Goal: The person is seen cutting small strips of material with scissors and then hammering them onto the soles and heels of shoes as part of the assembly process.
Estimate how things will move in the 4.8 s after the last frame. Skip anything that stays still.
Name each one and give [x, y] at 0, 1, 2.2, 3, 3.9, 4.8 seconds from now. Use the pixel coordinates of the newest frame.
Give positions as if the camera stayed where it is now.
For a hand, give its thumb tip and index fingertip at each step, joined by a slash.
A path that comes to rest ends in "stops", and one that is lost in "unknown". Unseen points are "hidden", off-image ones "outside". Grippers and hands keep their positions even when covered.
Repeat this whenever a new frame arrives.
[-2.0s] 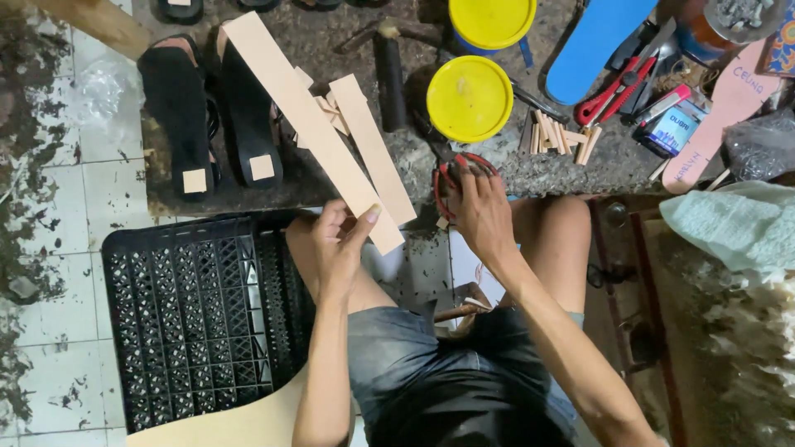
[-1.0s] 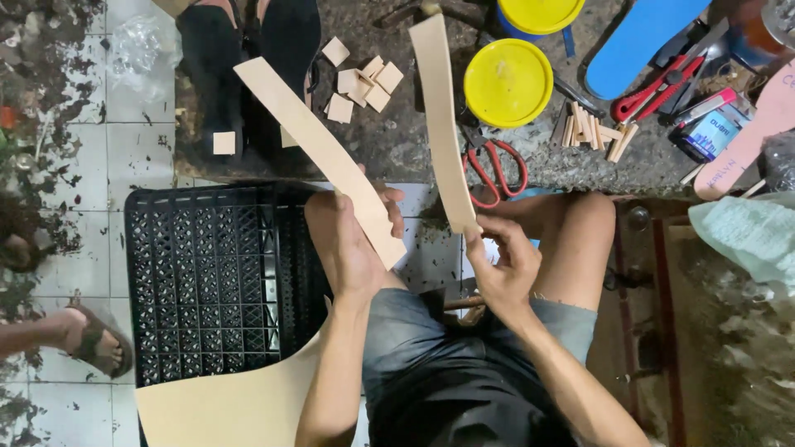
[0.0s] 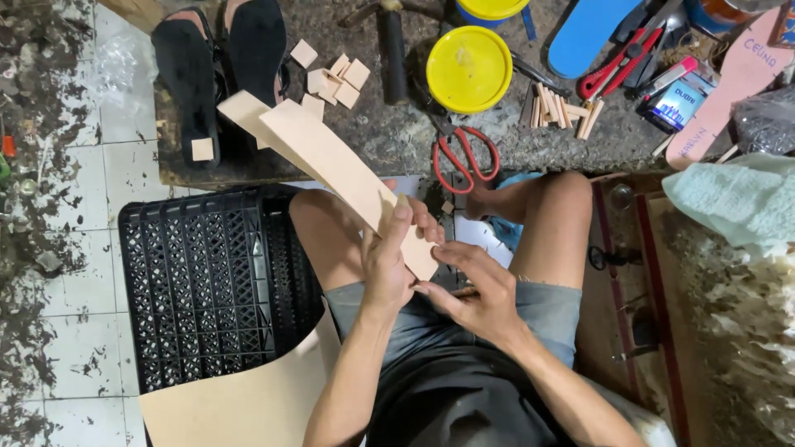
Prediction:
long beige strip: [317, 171] [327, 176] [419, 230] [350, 250] [376, 224] [375, 220]
shorter beige strip: [348, 180] [367, 193] [389, 184] [354, 206] [395, 251] [361, 225]
left hand: [395, 208]/[404, 187] [367, 213]/[415, 193] [437, 256]/[438, 235] [457, 297]/[417, 208] [445, 278]/[415, 211] [438, 250]/[425, 215]
right hand: [419, 284]/[435, 256] [456, 262]/[446, 285] [481, 282]/[470, 279] [470, 293]/[490, 251] [461, 295]/[481, 259] [477, 274]/[489, 244]

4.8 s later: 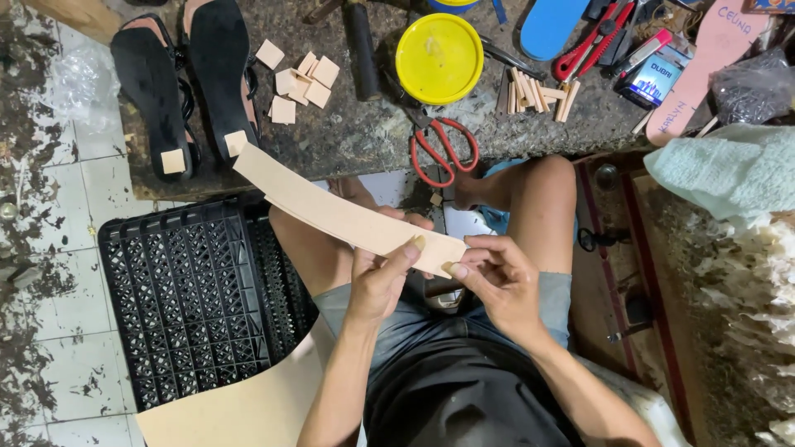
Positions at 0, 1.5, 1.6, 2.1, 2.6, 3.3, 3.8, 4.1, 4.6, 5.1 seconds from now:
long beige strip: [348, 221] [321, 220] [310, 217] [302, 172] [339, 126] [351, 107] [347, 104] [324, 88] [325, 78] [325, 78]
red-handled scissors: [434, 137] [434, 137] [434, 137] [446, 156] [455, 157] [451, 127] [450, 131] [452, 135] [463, 170] [458, 141]
left hand: [414, 248]/[400, 213] [390, 221]/[371, 198] [372, 207]/[350, 189] [352, 131]/[327, 128] [399, 79]/[372, 75] [414, 61]/[389, 61] [416, 63]/[391, 62] [408, 67]/[385, 65] [348, 119]/[314, 102] [467, 64]/[464, 40]
right hand: [457, 269]/[468, 237] [465, 216]/[464, 191] [449, 183]/[452, 159] [451, 182]/[461, 173] [443, 170]/[442, 163] [435, 132]/[434, 133] [438, 130]/[446, 153] [437, 138]/[449, 158] [445, 185]/[474, 172] [453, 156]/[466, 127]

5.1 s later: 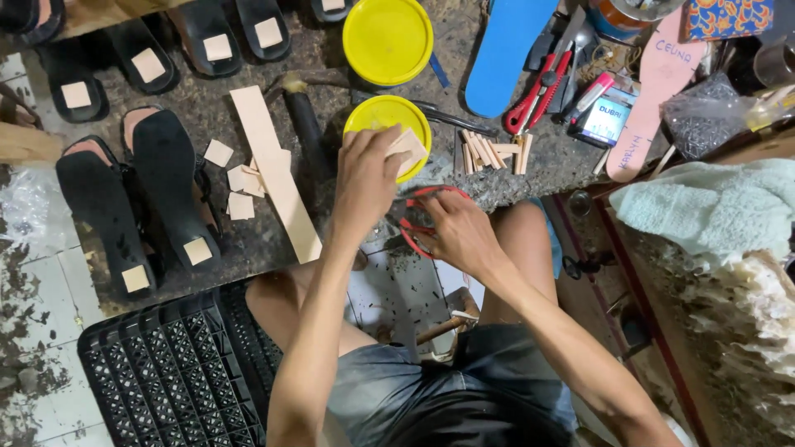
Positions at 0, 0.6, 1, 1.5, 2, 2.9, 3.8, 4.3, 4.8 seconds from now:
red-handled scissors: [416, 217] [496, 262] [510, 243] [511, 224] [503, 213] [506, 216] [502, 207] [510, 214] [505, 217]
small beige cut piece: [407, 151] [444, 168] [485, 175] [489, 167] [483, 158] [490, 156] [481, 153] [478, 138] [487, 158]
left hand: [408, 155]/[400, 132] [441, 180]/[428, 151] [489, 182]/[483, 156] [494, 173]/[488, 150] [493, 156]/[481, 139] [491, 162]/[488, 135] [489, 148]/[480, 131] [485, 144]/[477, 121] [488, 161]/[487, 141]
right hand: [414, 234]/[422, 204] [481, 285]/[482, 278] [495, 255]/[487, 228] [496, 234]/[489, 219] [489, 213]/[500, 231] [495, 233]/[487, 212] [492, 203]/[502, 227] [506, 219]/[492, 210] [498, 233]/[488, 210]

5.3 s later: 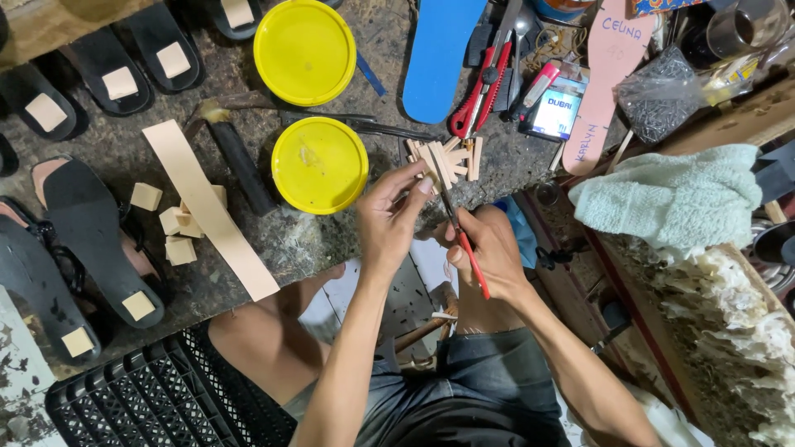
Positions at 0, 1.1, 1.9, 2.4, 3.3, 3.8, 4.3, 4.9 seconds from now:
red-handled scissors: [460, 231] [458, 217] [515, 114] stops
small beige cut piece: [427, 176] [405, 169] hidden hidden hidden hidden hidden hidden
left hand: [427, 183]/[424, 162] [401, 179]/[399, 153] [438, 292]/[438, 285] [575, 346]/[574, 334] [787, 197]/[787, 182] outside outside outside
right hand: [442, 250]/[445, 237] [445, 230]/[448, 236] [517, 162]/[532, 138] outside outside outside outside outside

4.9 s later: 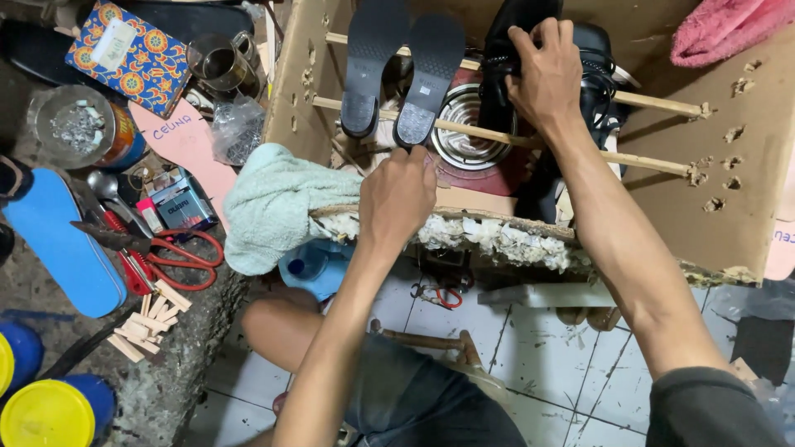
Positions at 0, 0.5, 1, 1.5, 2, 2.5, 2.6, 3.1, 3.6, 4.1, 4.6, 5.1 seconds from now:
black strappy sandal with tan underside: [507, 72] [504, 74] [504, 75] [515, 53] [507, 105] [494, 106] [493, 106] [486, 109] [486, 108] [502, 112] outside outside
left hand: [437, 160]/[424, 158] [436, 161]/[423, 155] [437, 163]/[422, 157] [437, 163]/[423, 156] [435, 161]/[423, 174] [434, 161]/[423, 154] [434, 161]/[423, 154] [433, 160]/[423, 153] [430, 162]/[421, 154] [463, 172]/[430, 106] [350, 446]/[322, 399] outside
right hand: [517, 73]/[516, 28] [517, 74]/[514, 32] [517, 74]/[515, 31] [569, 15]/outside [504, 85]/[493, 92] [497, 87]/[496, 82] [496, 87]/[494, 83] [494, 87]/[495, 79] [495, 86]/[488, 88] [497, 85]/[502, 102] [356, 420]/[328, 376] outside

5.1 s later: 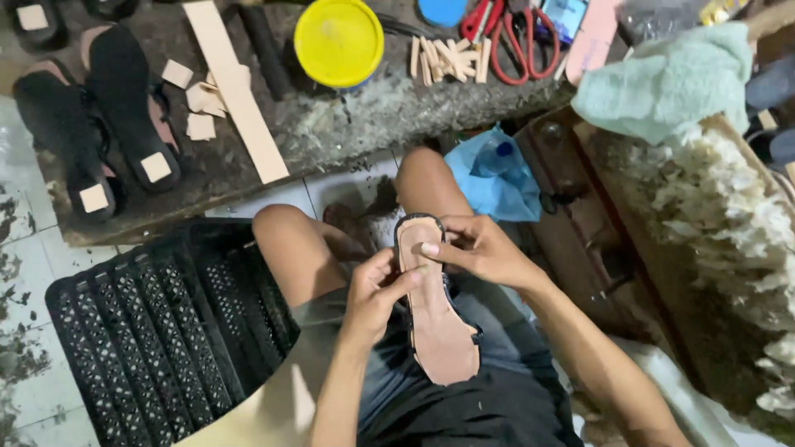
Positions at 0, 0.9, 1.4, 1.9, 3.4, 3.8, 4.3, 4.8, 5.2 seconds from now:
black strappy sandal with tan underside: [435, 300] [296, 190] [273, 128] [373, 260] [441, 287] stops
hammer with dark handle: [263, 47] [234, 16] outside [406, 169] [495, 215] [534, 220] [520, 231] [493, 267] [490, 265]
left hand: [420, 273]/[415, 260] [277, 166]/[260, 170] [245, 103]/[237, 100] [379, 229]/[380, 214] [441, 256]/[433, 249] [444, 257]/[437, 251] [438, 265]/[431, 256] [439, 262]/[431, 252] [435, 270]/[427, 253]
right hand: [429, 244]/[426, 236] [251, 40]/[230, 1] outside [402, 186]/[415, 185] [487, 222]/[500, 263] [493, 248]/[503, 284] [514, 239]/[497, 287] [487, 290]/[496, 281] [489, 286]/[494, 288]

